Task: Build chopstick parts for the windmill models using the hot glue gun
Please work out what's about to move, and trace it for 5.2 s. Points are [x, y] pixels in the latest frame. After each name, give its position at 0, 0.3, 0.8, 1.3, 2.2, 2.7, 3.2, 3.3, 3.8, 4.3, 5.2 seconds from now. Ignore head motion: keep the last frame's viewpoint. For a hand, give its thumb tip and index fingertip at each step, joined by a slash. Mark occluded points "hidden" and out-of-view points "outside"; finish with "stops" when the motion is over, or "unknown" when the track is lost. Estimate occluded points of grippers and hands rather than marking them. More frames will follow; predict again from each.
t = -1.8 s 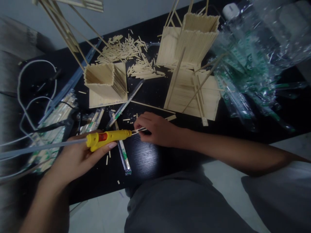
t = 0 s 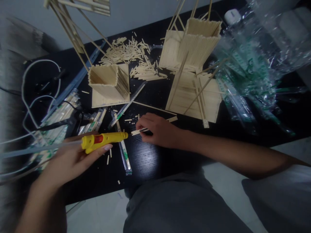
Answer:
yellow hot glue gun: [103, 139] [103, 139] [108, 138] [111, 136] [104, 137] [100, 137] [102, 139] [102, 138] [105, 138] [103, 139] [100, 138]
left hand: [108, 150]/[104, 148] [110, 149]/[106, 147] [114, 147]/[112, 145] [116, 145]/[112, 145] unknown

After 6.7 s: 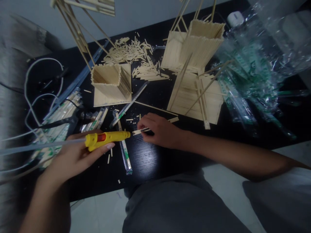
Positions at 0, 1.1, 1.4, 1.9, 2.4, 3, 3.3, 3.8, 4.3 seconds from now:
yellow hot glue gun: [105, 138] [113, 135] [108, 136] [105, 137] [64, 99] [102, 68] [100, 68] [91, 70] [91, 70]
left hand: [111, 146]/[106, 148] [116, 144]/[112, 144] [113, 144]/[107, 146] [111, 146]/[107, 146] [74, 108]/[67, 95] [96, 68]/[85, 63] [91, 63]/[83, 64] [123, 132]/[126, 126] [130, 137]/[130, 133]

